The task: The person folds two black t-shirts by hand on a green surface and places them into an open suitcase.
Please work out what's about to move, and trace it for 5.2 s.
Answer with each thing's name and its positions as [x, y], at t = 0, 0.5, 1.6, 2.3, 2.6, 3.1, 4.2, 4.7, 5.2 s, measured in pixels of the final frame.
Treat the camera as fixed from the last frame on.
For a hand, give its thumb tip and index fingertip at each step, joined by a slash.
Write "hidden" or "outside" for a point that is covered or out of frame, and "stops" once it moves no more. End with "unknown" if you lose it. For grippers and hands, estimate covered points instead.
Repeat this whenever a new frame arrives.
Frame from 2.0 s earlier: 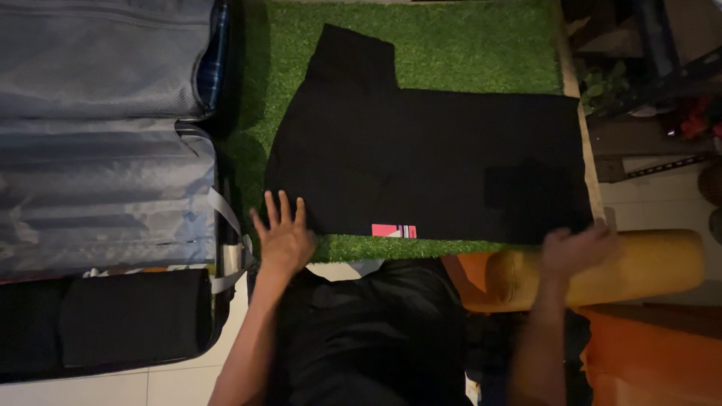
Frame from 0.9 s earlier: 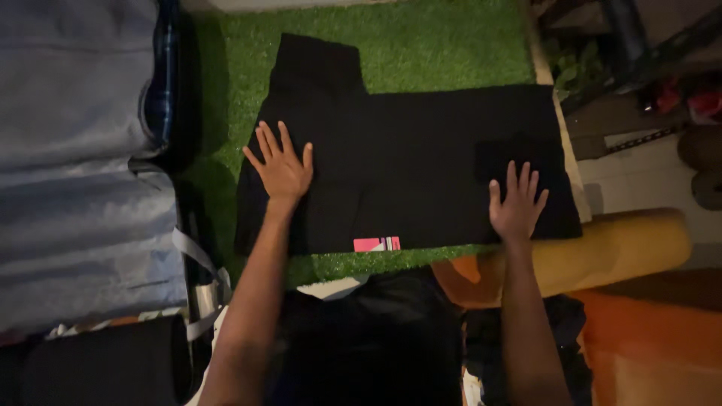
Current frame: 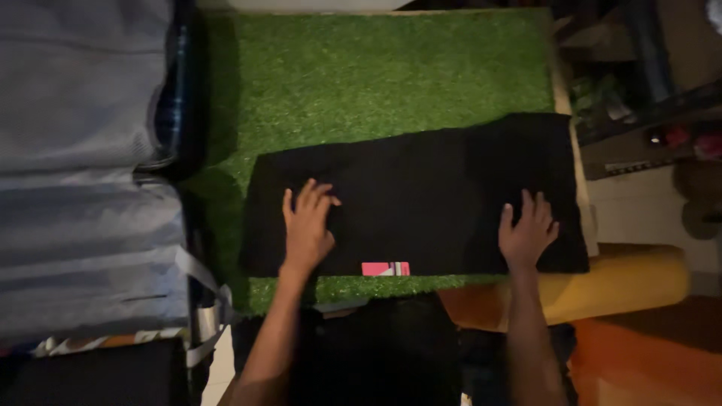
black t-shirt with pink print: [415, 205] [424, 207] [418, 233] [415, 239] [417, 249] [416, 239] stops
left hand: [322, 222]/[334, 201] [329, 236]/[344, 206] [296, 249]/[296, 240] [268, 286]/[279, 270] [281, 284]/[283, 277] [320, 212]/[321, 190] [317, 248]/[312, 226] [320, 252]/[311, 228] [323, 257]/[311, 230]
right hand: [508, 204]/[527, 190] [507, 155]/[509, 117] [576, 240]/[571, 223] [564, 283]/[556, 270] [568, 281]/[569, 265] [474, 234]/[485, 219] stops

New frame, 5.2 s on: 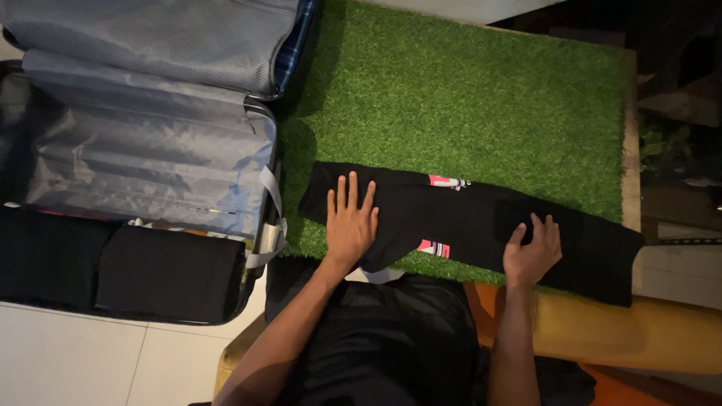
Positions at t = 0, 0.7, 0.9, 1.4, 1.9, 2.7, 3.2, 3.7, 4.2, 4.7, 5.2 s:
black t-shirt with pink print: [463, 222] [463, 222] [463, 222] [463, 222] [472, 231] [464, 222] [465, 222] [479, 223] [479, 223] [487, 226] [551, 254]
left hand: [376, 210]/[372, 182] [397, 180]/[394, 153] [391, 166]/[379, 137] [391, 229]/[388, 198] [357, 270]/[367, 250] [354, 186]/[347, 188] [354, 179]/[337, 192] [406, 220]/[410, 201] [414, 225]/[417, 197] [419, 255]/[431, 215] [454, 259]/[460, 237]
right hand: [523, 226]/[534, 215] [524, 206]/[540, 193] [568, 215]/[588, 200] [559, 241]/[584, 233] [391, 294]/[392, 240] [402, 216]/[416, 201] [417, 195]/[427, 205] [422, 216]/[428, 193] [601, 252]/[627, 248] [645, 276]/[657, 274] outside

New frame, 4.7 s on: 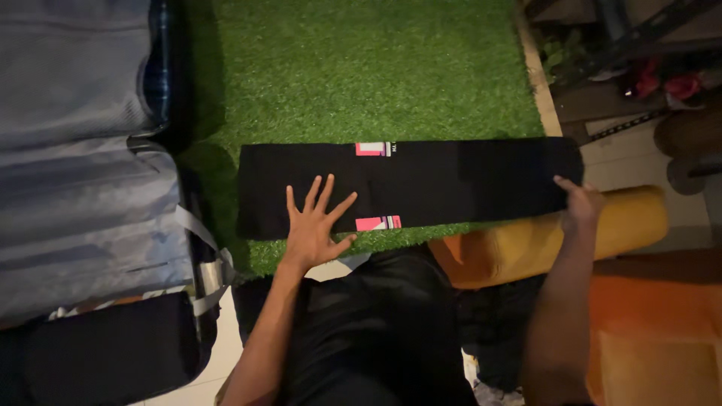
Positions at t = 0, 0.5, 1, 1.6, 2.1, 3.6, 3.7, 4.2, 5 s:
black t-shirt with pink print: [408, 184] [464, 190] [380, 184] [360, 184] [362, 180] [351, 195] [351, 195] [327, 132] [309, 185]
left hand: [356, 234]/[353, 192] [389, 225]/[389, 202] [329, 172]/[338, 175] [304, 168]/[298, 167] [287, 167]/[269, 155] [309, 240]/[310, 240] [310, 229]/[305, 232] [272, 125]/[264, 122] [288, 260]/[284, 233]
right hand: [556, 179]/[566, 174] [648, 157]/[660, 145] [374, 203]/[377, 173] [377, 203]/[380, 178] [374, 202]/[379, 180] [311, 162]/[316, 145] [308, 165]/[311, 152] [330, 88]/[339, 82] [371, 234]/[370, 218]

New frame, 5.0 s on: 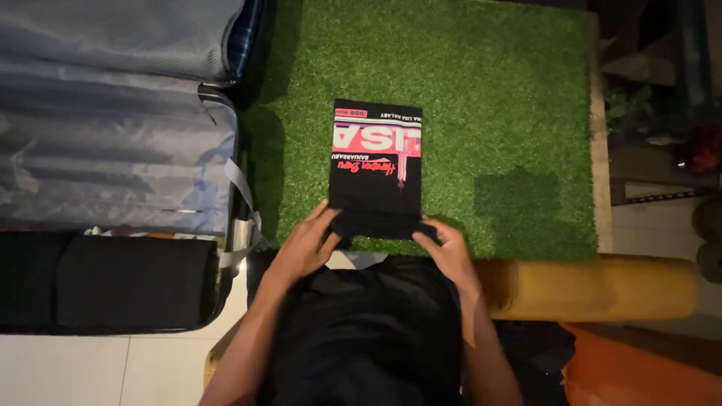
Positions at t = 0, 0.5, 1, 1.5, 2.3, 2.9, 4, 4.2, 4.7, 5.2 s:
black t-shirt with pink print: [376, 169] [373, 162] [376, 159] [373, 156] [375, 153] [374, 169] [371, 155] [365, 153] [354, 163] [39, 191]
left hand: [338, 234]/[342, 207] [338, 170]/[338, 178] [340, 173]/[325, 169] [380, 220]/[383, 190] [349, 197]/[370, 160] [351, 146]/[330, 138] [378, 117]/[370, 121] [386, 132]/[365, 120] [362, 156]/[332, 127] [11, 195]/outside
right hand: [417, 234]/[419, 218] [409, 173]/[413, 181] [407, 172]/[416, 176] [410, 169]/[418, 168] [402, 210]/[394, 169] [410, 168]/[412, 184] [389, 139]/[395, 124] [391, 144]/[401, 126] [383, 151]/[393, 131] [140, 206]/[108, 156]

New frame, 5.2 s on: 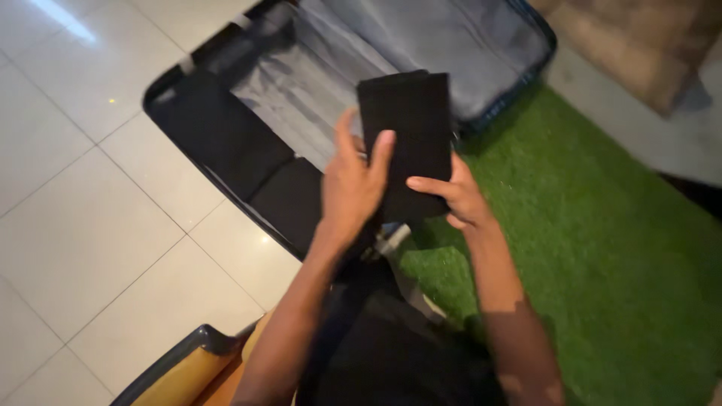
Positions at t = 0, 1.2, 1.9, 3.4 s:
black t-shirt with pink print: [406, 144] [258, 89] [253, 88] [306, 114]
left hand: [382, 137]/[353, 115] [258, 122]/[234, 97] [258, 120]/[234, 95] [267, 110]/[273, 99]
right hand: [411, 185]/[412, 146] [255, 120]/[236, 100] [261, 126]/[244, 100] [560, 340]/[548, 322]

